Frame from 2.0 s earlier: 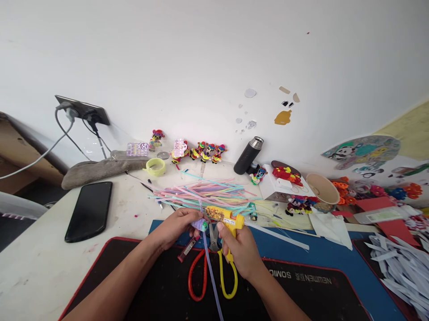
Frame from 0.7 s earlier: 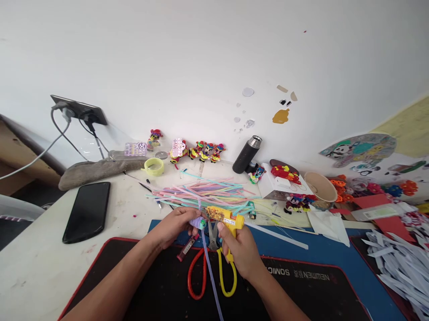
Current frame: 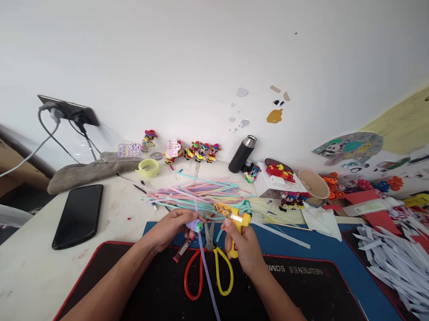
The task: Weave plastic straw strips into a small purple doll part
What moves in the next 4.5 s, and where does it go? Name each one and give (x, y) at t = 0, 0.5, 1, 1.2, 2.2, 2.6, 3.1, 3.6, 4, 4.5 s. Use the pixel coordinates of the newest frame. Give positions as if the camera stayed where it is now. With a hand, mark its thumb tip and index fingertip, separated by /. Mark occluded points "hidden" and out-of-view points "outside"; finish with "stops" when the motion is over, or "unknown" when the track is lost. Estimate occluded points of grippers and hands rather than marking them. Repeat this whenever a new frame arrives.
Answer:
yellow hot glue gun: (235, 221) (276, 242) (272, 246) stops
long purple strip: (207, 273) (208, 275) (209, 275) (208, 275) (205, 265) (208, 257) (208, 259) (211, 259) (214, 259) (213, 262)
left hand: (201, 215)/(204, 223) (202, 215)/(203, 224) (202, 217)/(204, 225) (202, 216)/(204, 225) (198, 209)/(202, 215) (200, 210)/(204, 210) (200, 212)/(204, 214) (200, 213)/(204, 213) (200, 210)/(199, 215) (203, 215)/(207, 215)
right hand: (225, 217)/(220, 231) (277, 229)/(268, 238) (269, 242)/(267, 251) (278, 249)/(282, 263) (200, 223)/(197, 234) (204, 220)/(206, 229) (201, 225)/(204, 234) (207, 220)/(206, 230) (208, 220)/(210, 231) (202, 228)/(206, 237)

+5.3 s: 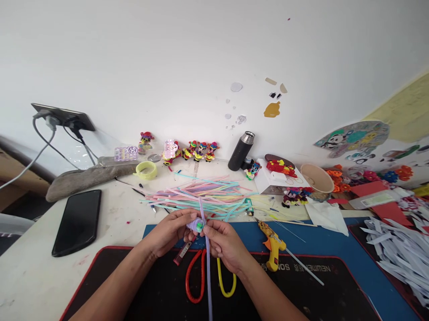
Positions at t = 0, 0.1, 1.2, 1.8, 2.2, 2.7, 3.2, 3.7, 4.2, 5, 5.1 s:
small purple and green doll part: (196, 226) (196, 217) (195, 211) (194, 207) (193, 205) (193, 207) (192, 206) (195, 210) (193, 204) (195, 211) (195, 211)
long purple strip: (208, 262) (210, 262) (217, 264) (217, 266) (216, 267) (216, 269) (216, 270) stops
left hand: (199, 214)/(205, 217) (197, 208)/(202, 212) (198, 210)/(197, 205) (192, 207)/(195, 199) (196, 206)/(196, 203) (195, 203)/(195, 209) (192, 202)/(193, 203) (199, 209)/(201, 208) (194, 204)/(195, 201) (201, 213)/(203, 204) (201, 213)/(203, 204)
right hand: (203, 225)/(203, 235) (205, 221)/(205, 231) (209, 226)/(216, 238) (210, 226)/(215, 239) (210, 227)/(214, 239) (210, 228)/(214, 240) (209, 229)/(213, 242) (209, 229)/(213, 241) (209, 230)/(213, 242) (204, 234)/(212, 245) (204, 234)/(212, 245)

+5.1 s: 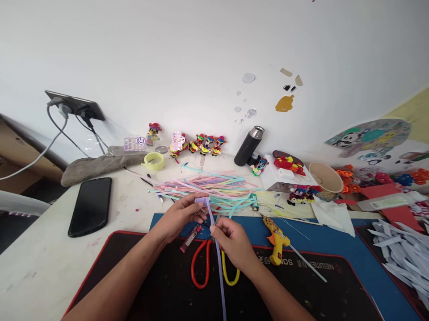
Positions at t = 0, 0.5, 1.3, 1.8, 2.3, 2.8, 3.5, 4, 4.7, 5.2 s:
small purple and green doll part: (202, 202) (201, 203) (201, 205) (200, 205) (201, 205) (200, 205) (199, 204) (191, 197) (191, 198) (196, 202)
long purple strip: (220, 262) (220, 263) (220, 267) (219, 267) (219, 268) (218, 268) (218, 267) (213, 255) (220, 252) (225, 255)
left hand: (208, 204)/(209, 196) (207, 202)/(208, 199) (208, 202)/(206, 204) (209, 202)/(208, 203) (208, 202)/(208, 203) (208, 202)/(208, 204) (207, 201)/(206, 203) (198, 193)/(198, 194) (199, 192)/(199, 196) (201, 196)/(199, 202)
right hand: (210, 225)/(217, 236) (210, 228)/(217, 237) (208, 231)/(217, 240) (206, 231)/(215, 241) (205, 231)/(214, 241) (205, 232)/(215, 241) (205, 231)/(213, 240) (202, 213)/(206, 221) (198, 203)/(200, 215) (198, 206)/(206, 217)

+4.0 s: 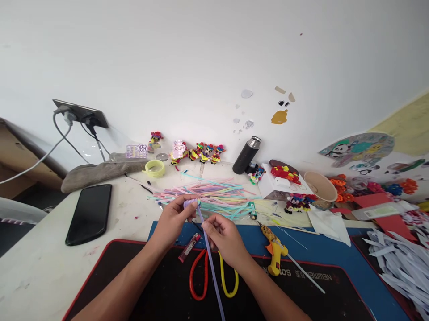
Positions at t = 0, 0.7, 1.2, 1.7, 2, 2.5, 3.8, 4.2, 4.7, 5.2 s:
small purple and green doll part: (191, 204) (191, 205) (195, 210) (198, 213) (200, 215) (201, 217) (207, 217) (208, 220) (205, 217) (200, 212)
long purple strip: (212, 264) (219, 260) (224, 264) (227, 268) (228, 268) (227, 268) (232, 269) (233, 272) (232, 273) (229, 272)
left hand: (199, 201)/(198, 201) (199, 200)/(198, 203) (201, 204)/(199, 209) (203, 207)/(202, 203) (203, 210)/(204, 204) (204, 210)/(207, 207) (209, 223)/(211, 206) (207, 224)/(214, 214) (206, 219)/(211, 212) (202, 214)/(204, 208)
right hand: (202, 221)/(205, 229) (198, 211)/(199, 223) (198, 213)/(206, 225) (200, 216)/(204, 223) (200, 218)/(200, 215) (203, 217)/(203, 219) (213, 217)/(213, 221) (213, 219)/(213, 223) (212, 218)/(211, 224) (210, 219)/(208, 230)

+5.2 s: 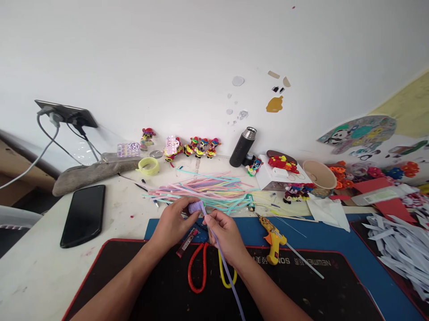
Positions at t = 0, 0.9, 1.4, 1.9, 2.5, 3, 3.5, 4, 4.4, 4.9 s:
small purple and green doll part: (196, 208) (196, 208) (199, 211) (203, 214) (204, 218) (205, 217) (202, 213) (201, 211) stops
long purple strip: (226, 266) (224, 272) (225, 273) (228, 274) (230, 272) (232, 274) (230, 270) (230, 273) (226, 271) (225, 273)
left hand: (197, 209)/(200, 203) (205, 211)/(202, 213) (206, 212)/(203, 217) (208, 212)/(201, 224) (209, 209)/(204, 234) (207, 222)/(212, 212) (202, 215)/(207, 208) (202, 213)/(204, 206) stops
right hand: (205, 214)/(205, 225) (204, 214)/(205, 224) (205, 214)/(206, 223) (206, 216)/(211, 225) (209, 215)/(206, 218) (212, 213)/(212, 217) (208, 216)/(208, 225) (211, 213)/(209, 225) (209, 214)/(207, 226) (207, 216)/(205, 228)

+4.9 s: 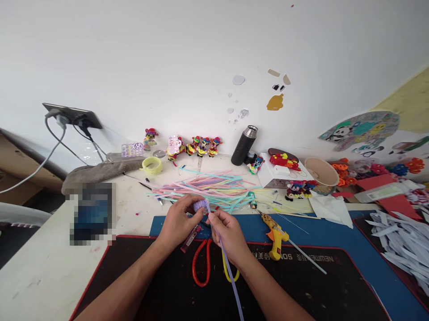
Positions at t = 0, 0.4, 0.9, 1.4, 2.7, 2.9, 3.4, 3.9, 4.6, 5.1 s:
small purple and green doll part: (201, 206) (200, 206) (202, 207) (203, 207) (208, 214) (209, 214) (208, 214) (208, 215) (206, 214) (204, 212)
long purple strip: (229, 267) (228, 268) (230, 268) (229, 265) (235, 270) (236, 269) (237, 270) (237, 270) (236, 270) (222, 258)
left hand: (202, 207)/(205, 202) (205, 206)/(204, 201) (208, 206)/(206, 204) (208, 206)/(207, 206) (211, 209)/(211, 210) (211, 209)/(213, 210) (213, 219)/(215, 209) (213, 220)/(214, 211) (212, 217)/(216, 208) (212, 214)/(209, 207)

